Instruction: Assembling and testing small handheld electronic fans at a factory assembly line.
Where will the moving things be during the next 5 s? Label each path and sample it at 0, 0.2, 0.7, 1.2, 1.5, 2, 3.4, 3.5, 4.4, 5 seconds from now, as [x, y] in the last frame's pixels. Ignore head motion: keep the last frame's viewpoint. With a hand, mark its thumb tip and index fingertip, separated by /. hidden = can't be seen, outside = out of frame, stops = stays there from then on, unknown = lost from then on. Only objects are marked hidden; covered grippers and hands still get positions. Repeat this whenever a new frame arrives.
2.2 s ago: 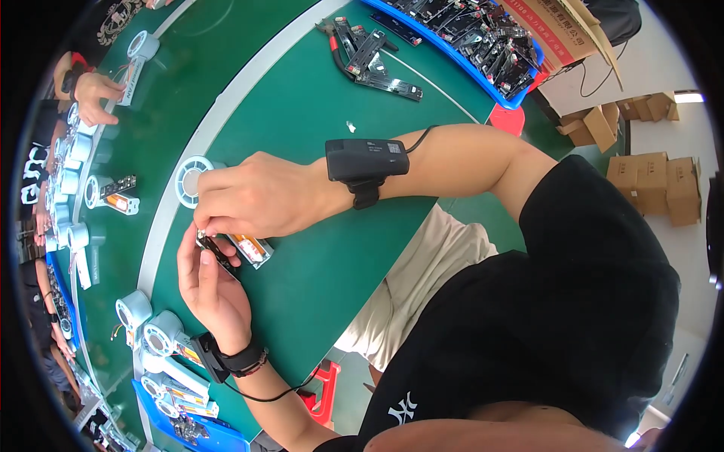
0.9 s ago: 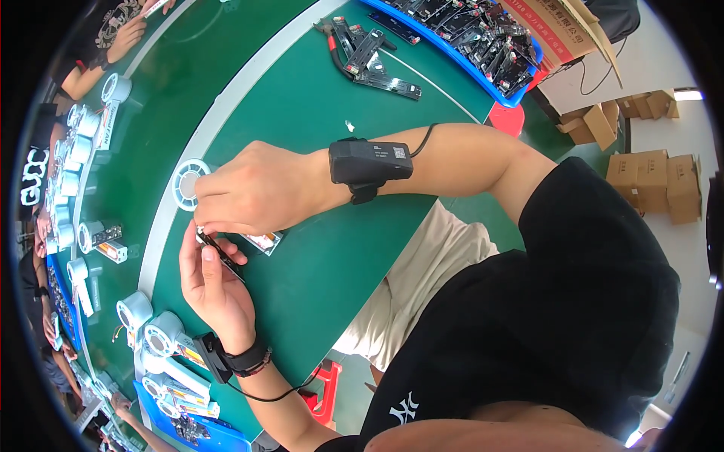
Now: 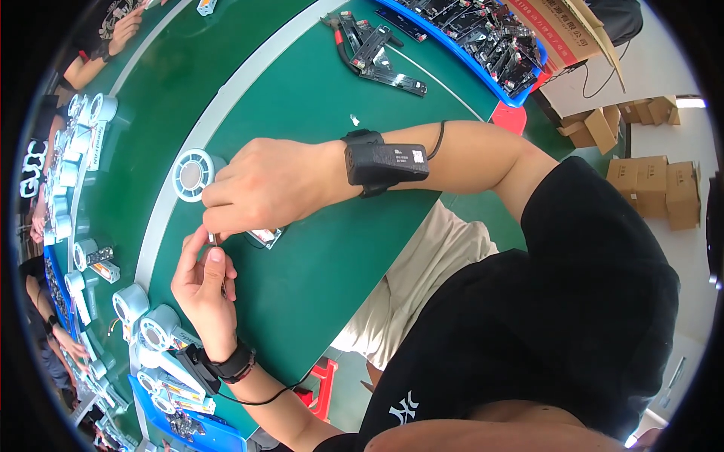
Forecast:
black circuit board: [218, 258] [220, 264] [224, 255] [240, 214] [312, 195] [355, 162] [311, 168] [294, 167] [281, 172] [291, 167]
light blue handheld fan with open handle: [98, 129] [98, 129] [98, 129] [98, 129] [98, 129] [87, 163] [202, 241] [217, 235] [215, 225] [215, 225]
left hand: [212, 248]/[205, 224] [218, 252]/[214, 228] [210, 241]/[215, 213] [239, 220]/[227, 198] [320, 184]/[299, 164] [362, 158]/[344, 145] [327, 155]/[310, 139] [319, 153]/[301, 139] [295, 173]/[274, 149] [302, 164]/[283, 139]
right hand: [231, 226]/[235, 215] [235, 232]/[237, 219] [242, 229]/[235, 219] [253, 193]/[244, 188] [232, 120]/[225, 113] [96, 148]/[80, 134] [222, 174]/[174, 176] [248, 155]/[206, 147] [323, 142]/[320, 134] [320, 137]/[322, 135]

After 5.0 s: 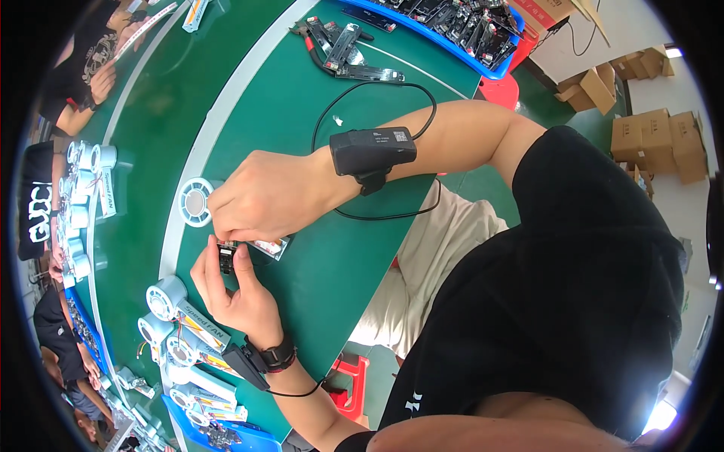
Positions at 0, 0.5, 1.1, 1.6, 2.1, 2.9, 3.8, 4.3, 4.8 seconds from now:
black circuit board: [226, 258] [227, 258] [224, 260] [225, 256] [226, 258] [225, 264] [224, 266] [228, 270] [203, 261]
left hand: [238, 249]/[213, 236] [238, 248]/[212, 235] [236, 249]/[210, 238] [237, 248]/[209, 235] [238, 248]/[211, 234] [235, 254]/[207, 240] [198, 257]/[197, 233] [205, 257]/[201, 232] [210, 256]/[190, 239]
right hand: [236, 234]/[238, 231] [236, 234]/[234, 235] [231, 240]/[225, 238] [235, 238]/[225, 239] [235, 238]/[230, 238] [233, 248]/[221, 249] [230, 242]/[214, 227] [228, 248]/[231, 230] [212, 214]/[206, 207]

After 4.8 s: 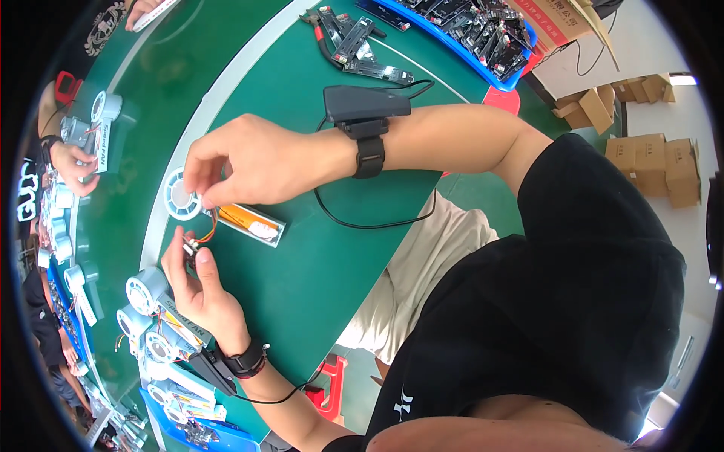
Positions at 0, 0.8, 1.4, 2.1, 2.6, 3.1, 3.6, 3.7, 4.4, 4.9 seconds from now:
black circuit board: [192, 255] [213, 251] [205, 258] [211, 252] [229, 252] [235, 251] [232, 251] [234, 250] [242, 222] [244, 210]
left hand: [199, 251]/[180, 231] [223, 247]/[203, 227] [227, 247]/[213, 226] [223, 243]/[198, 225] [212, 238]/[211, 214] [222, 231]/[216, 215] [218, 240]/[214, 220] [217, 241]/[214, 220] [220, 224]/[215, 219] [226, 210]/[222, 218]
right hand: [210, 206]/[204, 199] [223, 232]/[214, 225] [233, 238]/[238, 207] [223, 232]/[222, 213] [226, 231]/[222, 219] [240, 208]/[230, 204] [247, 214]/[247, 202] [246, 214]/[249, 202] [226, 204]/[228, 196] [227, 203]/[236, 190]

